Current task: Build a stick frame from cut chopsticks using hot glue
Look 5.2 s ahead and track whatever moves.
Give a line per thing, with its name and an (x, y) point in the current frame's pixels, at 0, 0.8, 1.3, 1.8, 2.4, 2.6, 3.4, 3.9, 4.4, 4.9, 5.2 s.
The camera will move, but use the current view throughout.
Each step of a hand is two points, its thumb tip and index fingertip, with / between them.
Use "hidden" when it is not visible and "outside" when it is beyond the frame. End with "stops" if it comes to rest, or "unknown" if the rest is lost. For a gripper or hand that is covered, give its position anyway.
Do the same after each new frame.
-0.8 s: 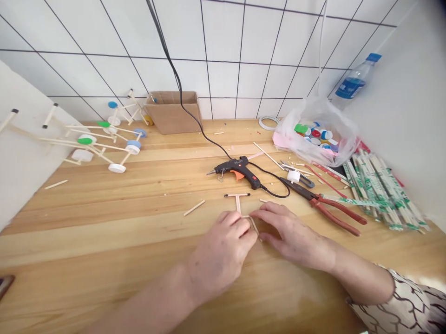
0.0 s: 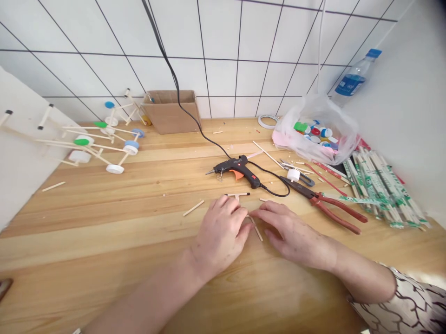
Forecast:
left hand: (248, 221)/(247, 221) (242, 214)/(246, 223) (242, 214)/(245, 222) (242, 214)/(244, 222) (243, 213)/(244, 222) (243, 213)/(245, 222) (243, 214)/(245, 221) (243, 213)/(244, 221) (218, 209)/(223, 215) (221, 218)/(229, 221) (223, 216)/(230, 219)
right hand: (268, 228)/(247, 220) (266, 230)/(249, 221) (262, 223)/(248, 221) (256, 218)/(248, 222) (255, 217)/(249, 221) (256, 217)/(250, 221) (258, 219)/(252, 222) (257, 218)/(252, 221) (263, 216)/(256, 221) (258, 217)/(254, 223) (258, 216)/(253, 220)

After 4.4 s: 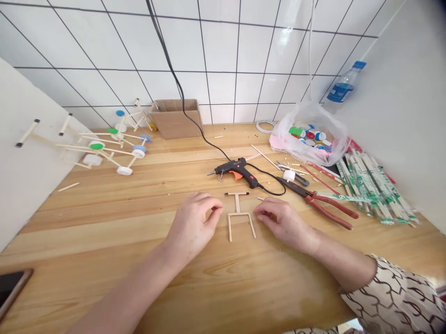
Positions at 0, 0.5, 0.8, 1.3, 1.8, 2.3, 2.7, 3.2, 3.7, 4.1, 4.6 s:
left hand: (219, 206)/(224, 211) (221, 215)/(229, 217) (223, 214)/(230, 216) (223, 214)/(230, 218) (223, 216)/(229, 218) (222, 219)/(228, 219) stops

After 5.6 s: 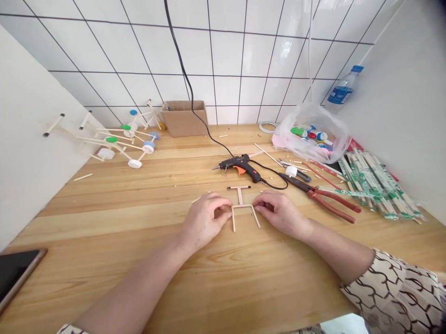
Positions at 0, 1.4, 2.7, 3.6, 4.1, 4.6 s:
left hand: (228, 212)/(233, 209) (200, 193)/(201, 197) (203, 194)/(205, 198) (197, 191)/(202, 197) (202, 199)/(199, 205) (203, 197)/(202, 202)
right hand: (258, 206)/(253, 210) (287, 171)/(293, 189) (297, 170)/(296, 175) (294, 173)/(293, 176) (274, 192)/(272, 196) (273, 196)/(269, 201)

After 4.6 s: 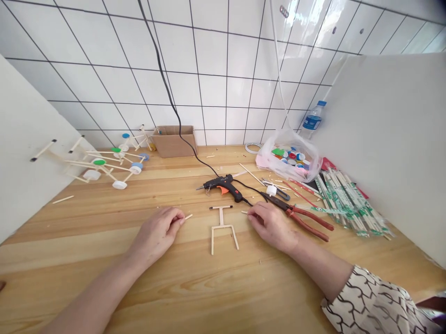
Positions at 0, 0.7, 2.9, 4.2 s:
long wooden chopstick: (252, 175) (252, 175) hidden (220, 244)
left hand: (184, 218)/(183, 224) (186, 218)/(183, 224) (201, 216)/(201, 220) (227, 238)/(226, 246)

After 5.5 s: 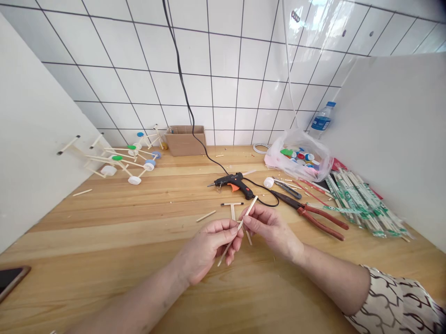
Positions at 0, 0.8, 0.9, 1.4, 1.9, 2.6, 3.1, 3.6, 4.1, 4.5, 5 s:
long wooden chopstick: (238, 230) (238, 228) (238, 228) (240, 227) (239, 227) (229, 218) (226, 212) (228, 219) (233, 224) stops
medium cut chopstick: hidden hidden hidden hidden hidden hidden (274, 190) (242, 229) (240, 234) (237, 239) (258, 208)
left hand: (246, 228)/(240, 240) (243, 229)/(240, 237) (242, 230)/(239, 237) (244, 229)/(240, 238) (243, 230)/(238, 239) (236, 219)/(232, 225) (231, 216)/(229, 220) (235, 217)/(233, 222) (239, 223)/(238, 229) stops
right hand: (242, 217)/(244, 224) (242, 218)/(245, 224) (242, 219)/(245, 224) (243, 220)/(244, 226) (241, 223)/(243, 227) (287, 183)/(287, 184) (273, 190)/(271, 191) (237, 230)/(244, 232) (236, 231)/(243, 235) (233, 237)/(241, 241) (252, 211)/(259, 215)

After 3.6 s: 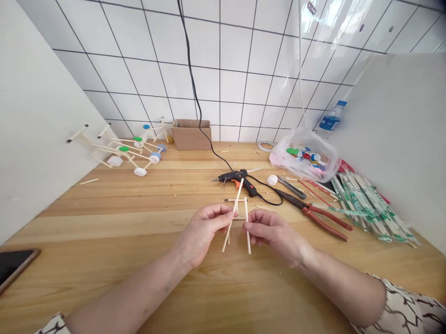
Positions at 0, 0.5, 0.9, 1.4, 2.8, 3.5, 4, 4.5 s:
long wooden chopstick: (233, 214) (238, 219) (238, 220) (236, 219) (229, 213) (244, 227) (247, 230) (247, 229)
medium cut chopstick: (247, 225) (245, 230) (242, 234) (263, 205) hidden hidden hidden hidden
left hand: (240, 213)/(238, 218) (245, 219)/(243, 225) (244, 220)/(242, 225) (243, 219)/(240, 225) (237, 213)/(231, 217) (251, 226)/(244, 238) (252, 229)/(248, 240) (252, 228)/(247, 241)
right hand: (243, 226)/(249, 229) (242, 226)/(247, 231) (239, 232)/(245, 237) (257, 208)/(264, 213) (286, 190)/(281, 189) (249, 225)/(245, 223) (250, 225)/(252, 231) (250, 228)/(250, 228)

